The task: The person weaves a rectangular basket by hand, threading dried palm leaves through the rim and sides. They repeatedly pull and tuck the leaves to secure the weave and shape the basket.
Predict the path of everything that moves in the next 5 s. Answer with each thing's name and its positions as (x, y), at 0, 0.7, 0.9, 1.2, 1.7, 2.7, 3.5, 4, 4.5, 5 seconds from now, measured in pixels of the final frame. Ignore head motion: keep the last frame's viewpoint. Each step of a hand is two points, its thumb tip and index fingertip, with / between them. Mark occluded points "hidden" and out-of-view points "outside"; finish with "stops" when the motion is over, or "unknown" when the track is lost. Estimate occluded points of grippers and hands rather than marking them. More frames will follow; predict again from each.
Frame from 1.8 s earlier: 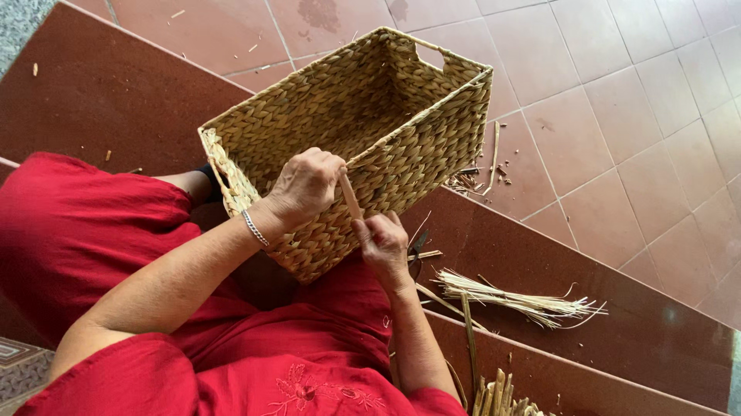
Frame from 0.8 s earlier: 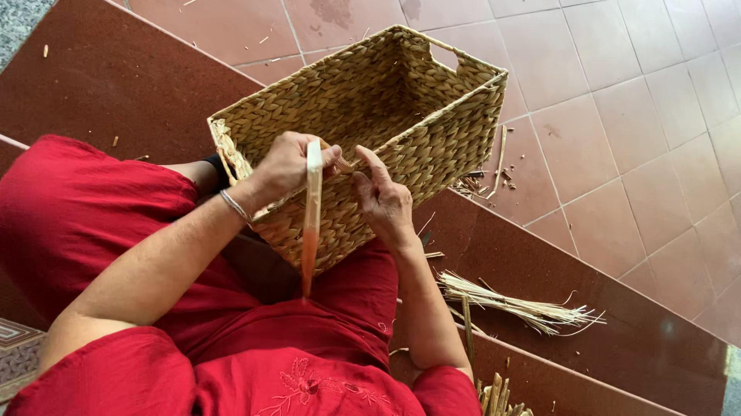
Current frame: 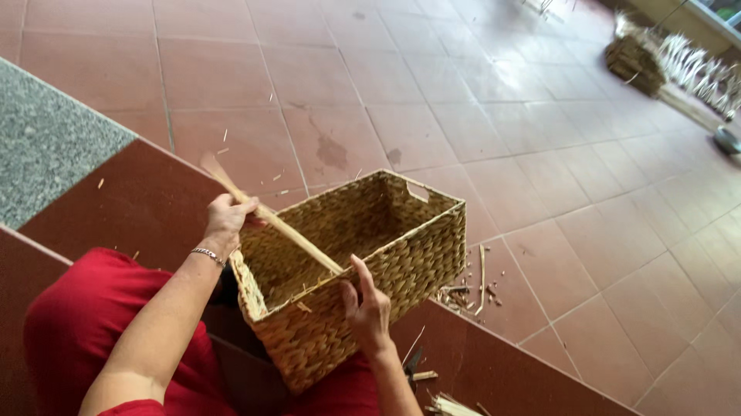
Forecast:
dried palm leaf strip: (276, 222) (276, 223) (282, 220) (295, 218) (294, 208) (312, 224) (356, 339) (358, 343) (332, 329) (328, 332)
left hand: (264, 192)/(256, 191) (234, 179)/(227, 182) (248, 182)/(253, 192) (314, 239)/(316, 240) (329, 260)/(326, 250) (338, 275)/(344, 263) (336, 277)/(341, 272) (334, 278)/(337, 279) (333, 278)/(336, 271) (337, 279)/(329, 278)
right hand: (345, 282)/(356, 257) (343, 292)/(346, 273) (343, 290)/(347, 271) (347, 294)/(349, 278) (345, 293)/(349, 276) (343, 281)/(347, 277) (376, 404)/(383, 402) (374, 358)/(374, 339) (328, 315)/(329, 330) (323, 325)/(328, 343)

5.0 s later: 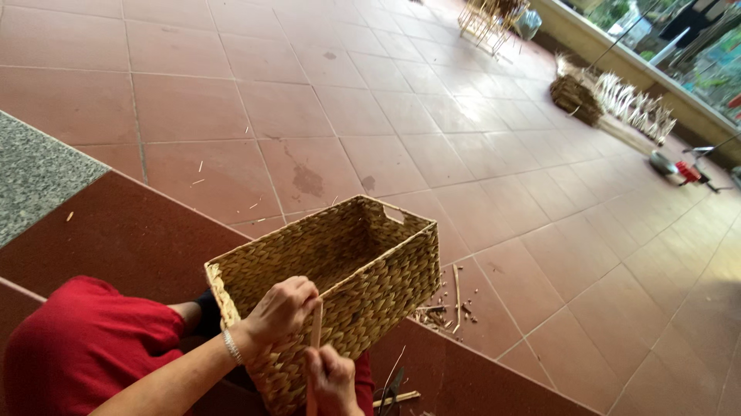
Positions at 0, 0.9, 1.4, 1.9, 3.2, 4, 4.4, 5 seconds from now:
rectangular woven basket: (324, 291) (328, 291) (337, 275) stops
dried palm leaf strip: (314, 352) (288, 274) (257, 256) (259, 248) (275, 238) (280, 229) (305, 249) (338, 373)
left hand: (321, 300)/(313, 299) (288, 261)/(290, 270) (238, 230)/(211, 211) (233, 229)/(231, 238) (306, 294)/(309, 288) (309, 293)/(309, 288) (310, 296)/(314, 290) (307, 302)/(312, 292)
right hand: (308, 346)/(314, 364) (319, 292)/(317, 293) (322, 317)/(332, 293) (320, 320)/(320, 299) (322, 319)/(318, 303) (313, 320)/(319, 302) (320, 324)/(321, 331) outside

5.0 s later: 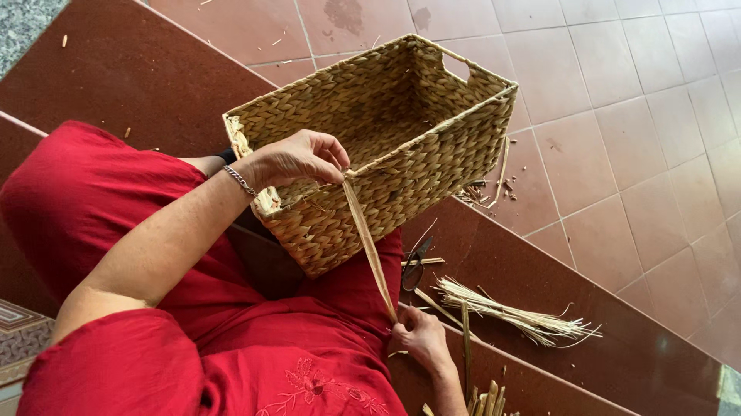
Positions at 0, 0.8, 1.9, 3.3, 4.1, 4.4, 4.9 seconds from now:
rectangular woven basket: (370, 146) (358, 167) (361, 171) (379, 145) stops
dried palm leaf strip: (369, 246) (342, 237) (334, 229) (287, 122) (308, 100) (314, 97) (326, 92)
left hand: (340, 177)/(345, 165) (332, 180)/(342, 164) (352, 178)/(338, 180) (245, 89)/(252, 91) (330, 172)/(330, 161) (337, 180)/(333, 169) (335, 179)/(339, 165)
right hand: (397, 324)/(402, 324) (338, 225)/(339, 237) (352, 192)/(342, 205) (354, 205)/(347, 184) (357, 208)/(345, 184) (353, 207)/(344, 187) (337, 193)/(345, 183)

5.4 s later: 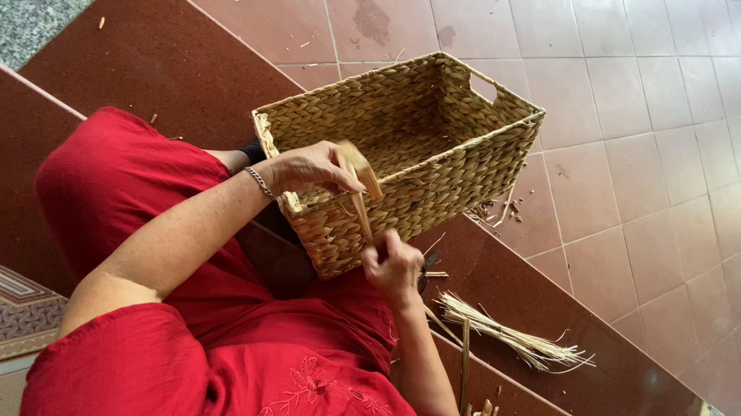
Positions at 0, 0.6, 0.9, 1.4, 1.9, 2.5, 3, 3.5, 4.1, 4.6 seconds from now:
rectangular woven basket: (396, 156) (395, 157) (393, 170) (393, 177) (388, 175) (383, 181) (379, 178) (382, 180) (395, 165) (400, 154)
dried palm leaf strip: (357, 185) (374, 247) (372, 230) (366, 229) (359, 224) (345, 237) (280, 111) (306, 109) (305, 119) (334, 123)
left hand: (358, 186)/(353, 179) (349, 189)/(358, 178) (356, 188)/(372, 182) (360, 200)/(365, 182) (358, 188)/(354, 187) (358, 195)/(355, 184) (348, 157)/(349, 168) (316, 87)/(292, 54) (275, 72)/(274, 74) (337, 150)/(336, 156)
right hand: (378, 246)/(380, 249) (397, 310)/(405, 299) (375, 245)/(378, 228) (360, 225)/(366, 241) (354, 229)/(352, 242) (370, 212)/(352, 228) (353, 183)/(348, 179) (347, 183)/(345, 176) (356, 212)/(361, 195) (364, 216)/(361, 192)

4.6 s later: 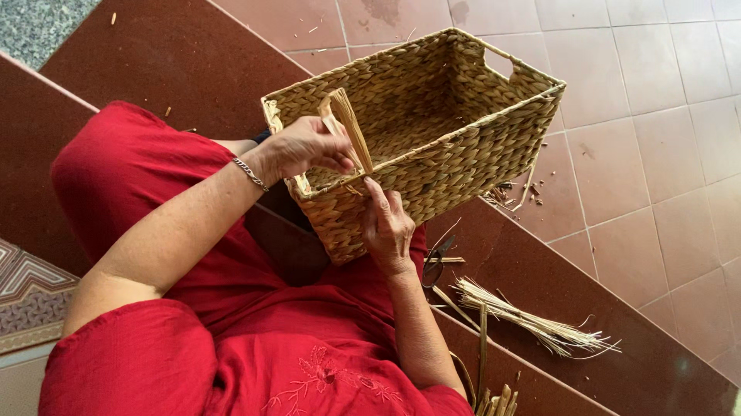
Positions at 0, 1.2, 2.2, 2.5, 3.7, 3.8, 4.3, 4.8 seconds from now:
rectangular woven basket: (411, 136) (410, 139) (408, 140) (397, 152) (391, 163) (389, 162) (390, 163) (404, 163)
dried palm leaf strip: (343, 106) (364, 107) (370, 236) (372, 248) (359, 231) (334, 220) (299, 108) (309, 117)
left hand: (346, 135)/(346, 140) (365, 165)/(367, 160) (366, 171)/(368, 168) (369, 172)/(365, 163) (348, 201)/(346, 181) (353, 196)/(345, 181) (349, 141)/(349, 165) (319, 93)/(288, 65)
right hand: (376, 201)/(371, 176) (364, 183)/(371, 174) (389, 298)/(394, 286) (374, 226)/(377, 214) (356, 225)/(351, 237) (337, 219)/(332, 225) (357, 167)/(358, 170) (357, 163)/(358, 161)

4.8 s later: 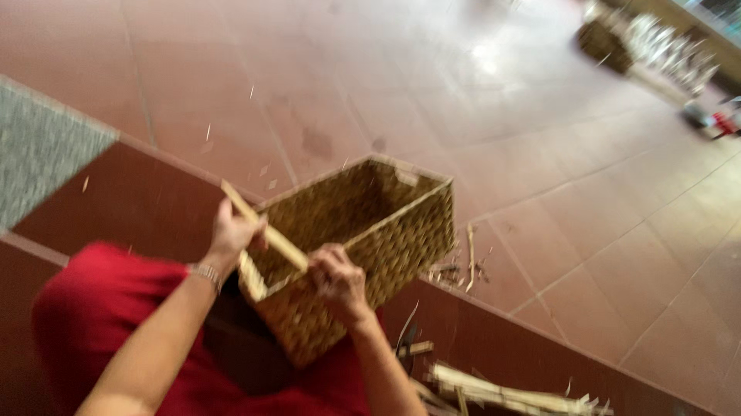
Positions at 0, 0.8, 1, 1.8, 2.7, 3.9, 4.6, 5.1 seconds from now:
rectangular woven basket: (350, 252) (357, 229) (354, 229) (354, 229) (351, 230) stops
dried palm leaf strip: (264, 229) (268, 220) (281, 222) (298, 227) (301, 237) (324, 321) (313, 329) (332, 330)
left hand: (271, 209)/(243, 192) (252, 205)/(257, 219) (282, 233)/(289, 244) (308, 271)/(300, 261) (309, 265)/(311, 265) (305, 274)/(308, 272) (296, 284)/(293, 283) (296, 286)/(298, 269)
right hand: (309, 259)/(310, 258) (323, 285)/(314, 271) (322, 289)/(313, 273) (322, 292)/(314, 276) (319, 284)/(323, 288) (336, 352)/(337, 335) (308, 335)/(316, 348) (336, 338)/(338, 362)

